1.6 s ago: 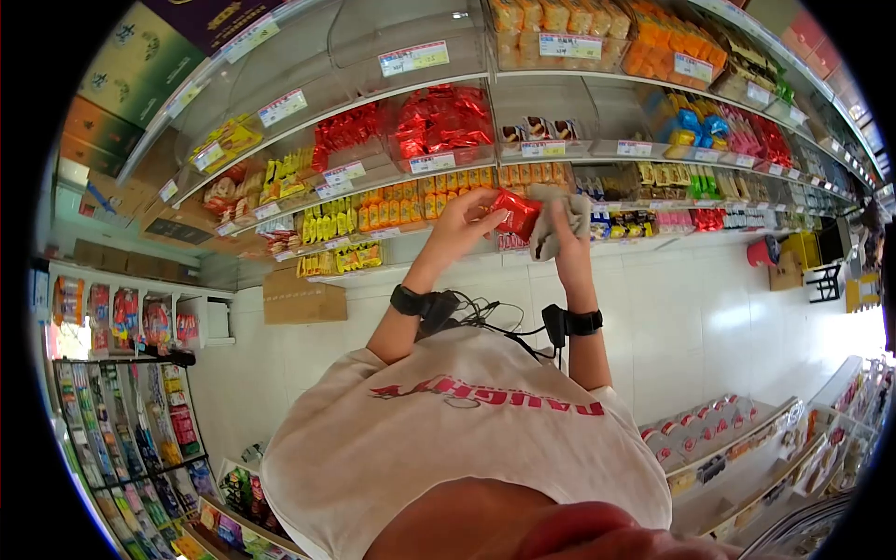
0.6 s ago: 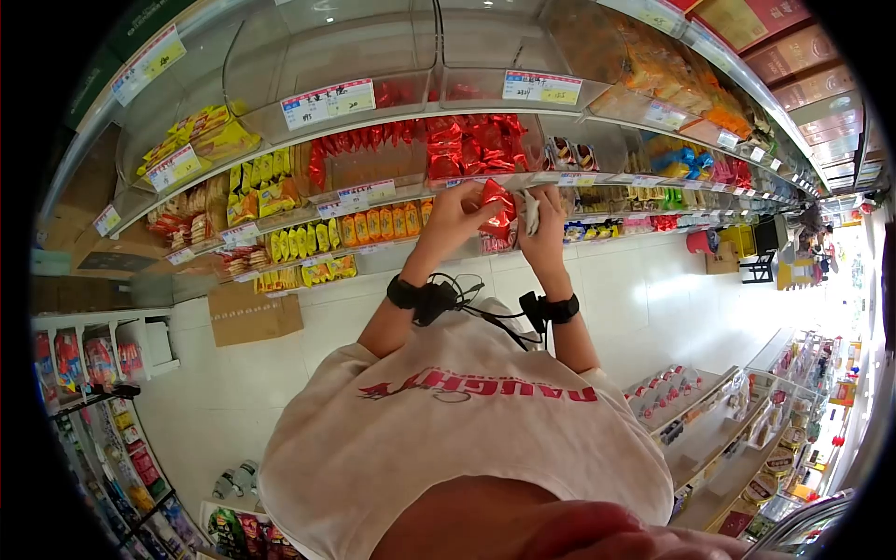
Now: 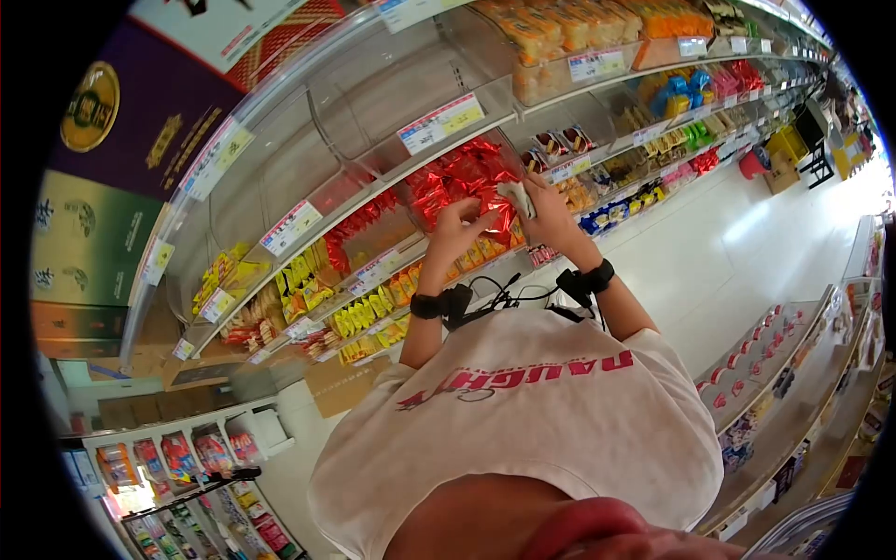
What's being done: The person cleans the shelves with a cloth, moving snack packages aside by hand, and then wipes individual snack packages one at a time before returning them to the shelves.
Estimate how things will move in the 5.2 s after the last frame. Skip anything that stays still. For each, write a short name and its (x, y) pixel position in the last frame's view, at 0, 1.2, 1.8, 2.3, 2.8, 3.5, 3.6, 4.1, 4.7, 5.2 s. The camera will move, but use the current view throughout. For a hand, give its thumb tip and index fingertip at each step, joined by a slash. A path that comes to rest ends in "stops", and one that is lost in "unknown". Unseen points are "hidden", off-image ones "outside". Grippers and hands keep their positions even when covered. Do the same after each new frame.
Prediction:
grey cleaning cloth: (519, 197) (463, 192) (407, 245) (361, 243) (370, 240) (475, 252) (535, 255) (687, 358) (690, 370) (706, 365)
red foil snack packets: (494, 207) (438, 181) hidden hidden hidden hidden hidden hidden hidden hidden
left hand: (496, 215)/(483, 204) (453, 199)/(449, 192) (362, 259)/(354, 256) (382, 285)/(358, 264) (376, 285)/(354, 264) (382, 282)/(360, 259) (385, 278)/(362, 255) (385, 273)/(352, 250) (385, 271)/(351, 250) (480, 287)/(473, 268)
right hand: (519, 207)/(519, 188) (462, 195)/(457, 179) (400, 238)/(407, 211) (371, 237)/(357, 227) (378, 242)/(370, 234) (467, 252)/(473, 228) (532, 261)/(538, 237) (705, 361)/(706, 347) (700, 375)/(701, 374) (721, 380)/(722, 365)

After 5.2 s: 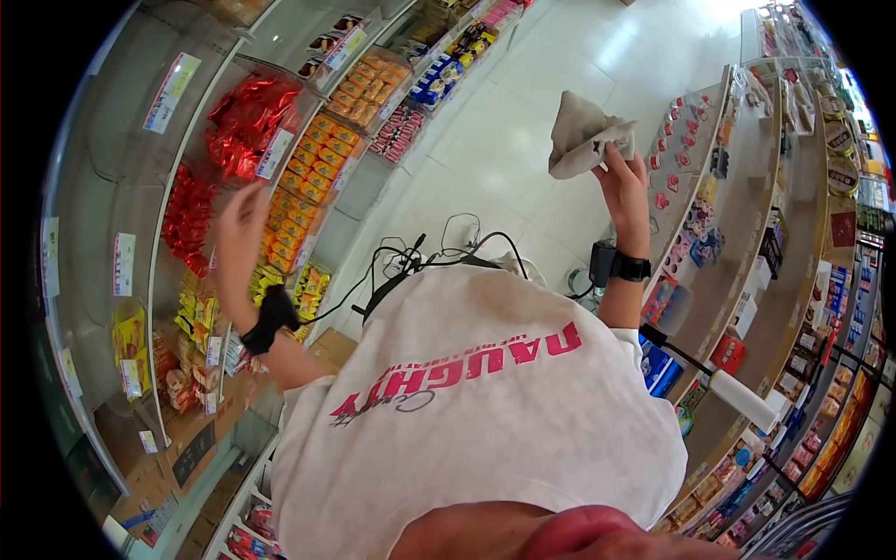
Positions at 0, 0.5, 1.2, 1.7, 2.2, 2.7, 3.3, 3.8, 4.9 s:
grey cleaning cloth: (584, 137) (562, 179) (595, 203) (566, 184) (509, 154) (522, 165) (583, 214) (589, 214) (519, 163)
left hand: (266, 195)/(261, 184) (544, 179)/(547, 173) (579, 194)/(577, 190) (551, 173)/(547, 168) (489, 148)/(485, 144) (512, 160)/(504, 155) (578, 194)/(571, 192) (582, 196)/(575, 194) (496, 157)/(492, 147)
right hand: (614, 144)/(605, 128) (602, 193)/(608, 171) (607, 210)/(651, 177) (649, 203)/(640, 162) (572, 157)/(566, 137) (545, 188)/(563, 146) (604, 229)/(641, 206) (617, 229)/(667, 210) (547, 178)/(550, 156)

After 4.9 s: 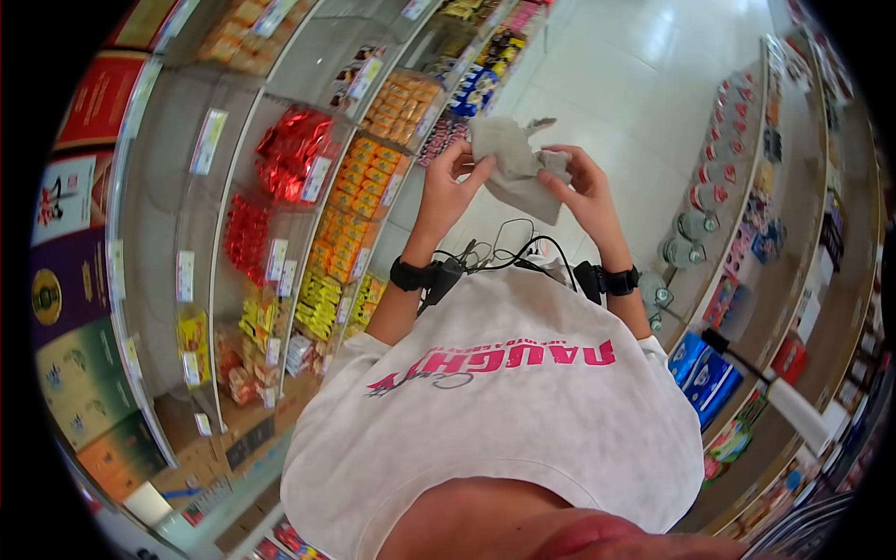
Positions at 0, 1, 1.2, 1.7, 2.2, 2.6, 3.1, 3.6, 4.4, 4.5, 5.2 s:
grey cleaning cloth: (515, 165) (454, 163) (479, 158) (462, 132) (489, 147) (535, 159) (479, 167) (406, 227) (342, 277) (344, 274) (312, 248)
left hand: (492, 163)/(488, 154) (408, 135)/(464, 118) (462, 148)/(475, 123) (432, 152)/(429, 130) (457, 147)/(452, 135) (511, 160)/(507, 147) (444, 159)/(445, 136) (378, 232)/(357, 193) (328, 275)/(333, 276) (334, 271)/(342, 272) (294, 253)/(289, 245)
right hand: (544, 177)/(547, 154) (489, 208)/(477, 187) (462, 186)/(469, 143) (471, 136)/(473, 133) (520, 136)/(529, 163) (566, 141)/(567, 157) (498, 174)/(495, 149) (420, 192)/(417, 183) (350, 251)/(334, 228) (341, 258)/(327, 214) (306, 250)/(303, 243)

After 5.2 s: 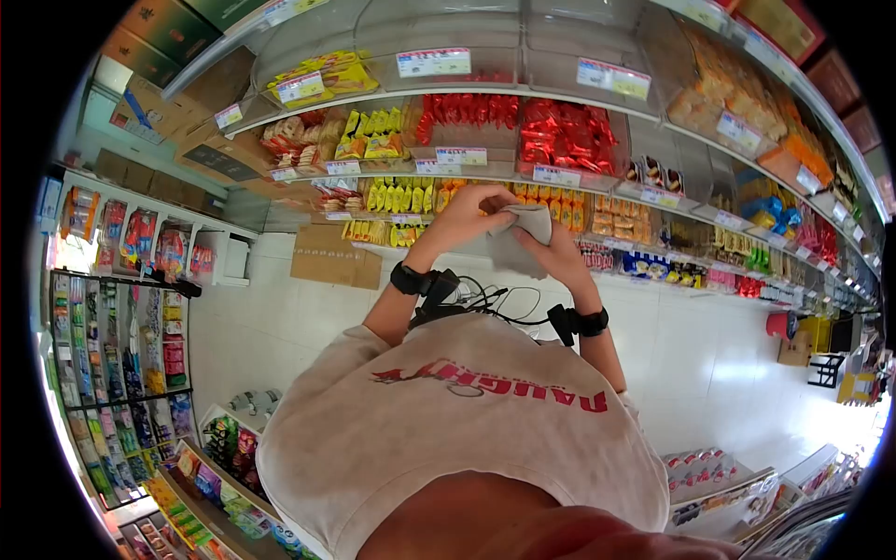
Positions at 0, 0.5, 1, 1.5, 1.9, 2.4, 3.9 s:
grey cleaning cloth: (522, 235) (472, 103) (437, 108) (483, 106) (513, 137) (567, 175) (524, 198)
red foil snack packets: hidden hidden hidden (409, 106) (460, 135) (534, 196) (486, 194)
left hand: (513, 216)/(515, 202) (427, 107)/(426, 111) (441, 105)/(416, 105) (409, 96)/(396, 79) (458, 130)/(464, 127) (537, 189)/(541, 182) (487, 197)/(480, 185)
right hand: (520, 231)/(520, 216) (454, 103)/(458, 99) (426, 109)/(426, 114) (462, 103)/(472, 93) (502, 133)/(511, 132) (555, 180)/(564, 182) (520, 191)/(514, 183)

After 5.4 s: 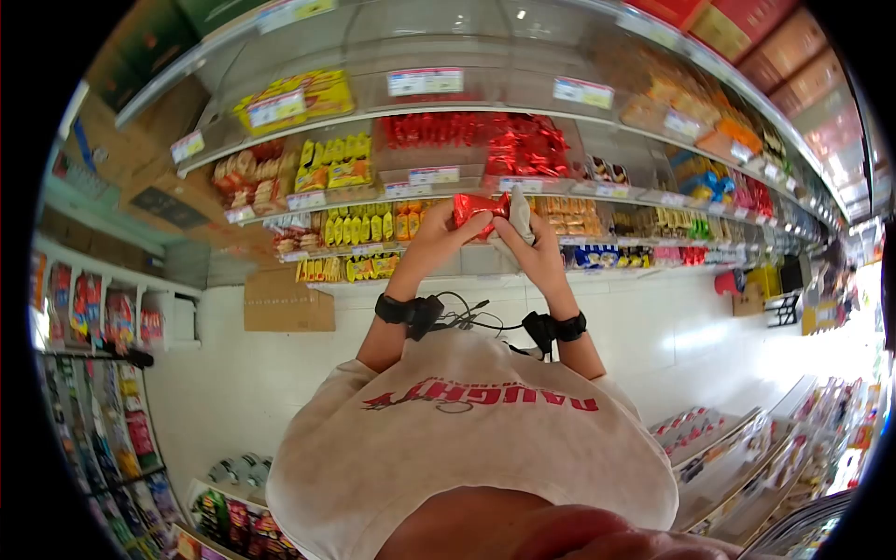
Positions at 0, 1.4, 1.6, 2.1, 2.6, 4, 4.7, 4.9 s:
grey cleaning cloth: (519, 221) (522, 201) (516, 199) (540, 202) (566, 160) hidden hidden hidden
red foil snack packets: (480, 214) (487, 208) (483, 204) (506, 223) (537, 144) hidden hidden hidden
pile of red snack packets: (431, 130) (431, 130) (431, 130) (431, 130) (431, 130) (426, 145) (434, 161) (436, 164)
left hand: (486, 216)/(490, 202) (485, 204)/(481, 204) (484, 214)/(479, 210) (514, 229)/(513, 221) (541, 153)/(542, 155) (424, 143)/(415, 126) (422, 113)/(421, 115) (422, 121)/(419, 121)
right hand: (500, 223)/(501, 224) (512, 198)/(506, 206) (503, 190)/(499, 198) (520, 205)/(522, 210) (562, 173)/(571, 145) (435, 136)/(437, 121) (437, 114)/(438, 104) (437, 125)/(436, 112)

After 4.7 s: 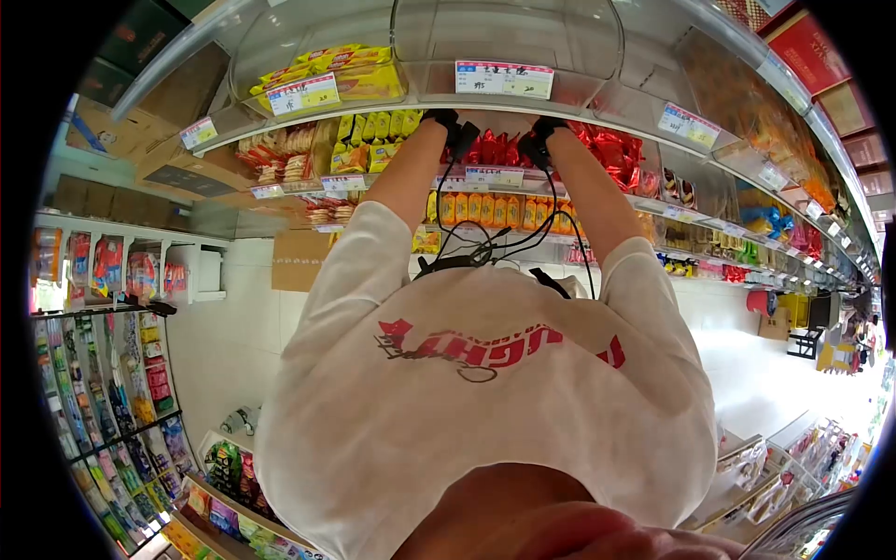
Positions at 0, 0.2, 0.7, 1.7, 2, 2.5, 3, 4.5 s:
grey cleaning cloth: hidden hidden (498, 151) (541, 142) (558, 148) (557, 175) (637, 216) (609, 248)
red foil snack packets: hidden hidden hidden (499, 144) (495, 142) (515, 165) (606, 189) (578, 235)
pile of red snack packets: (493, 147) (495, 149) (471, 136) stops
left hand: (486, 98)/(485, 98) (485, 107)/(481, 105) (485, 155)/(479, 148) (503, 132)/(492, 119) (491, 132)/(487, 126) (524, 164)/(515, 142) (622, 201)/(615, 178) (577, 226)/(570, 213)
right hand: (504, 101)/(506, 88) (503, 114)/(502, 97) (508, 166)/(508, 137) (526, 148)/(537, 127) (554, 144)/(556, 136) (553, 161)/(547, 155) (636, 206)/(631, 196) (602, 237)/(596, 229)

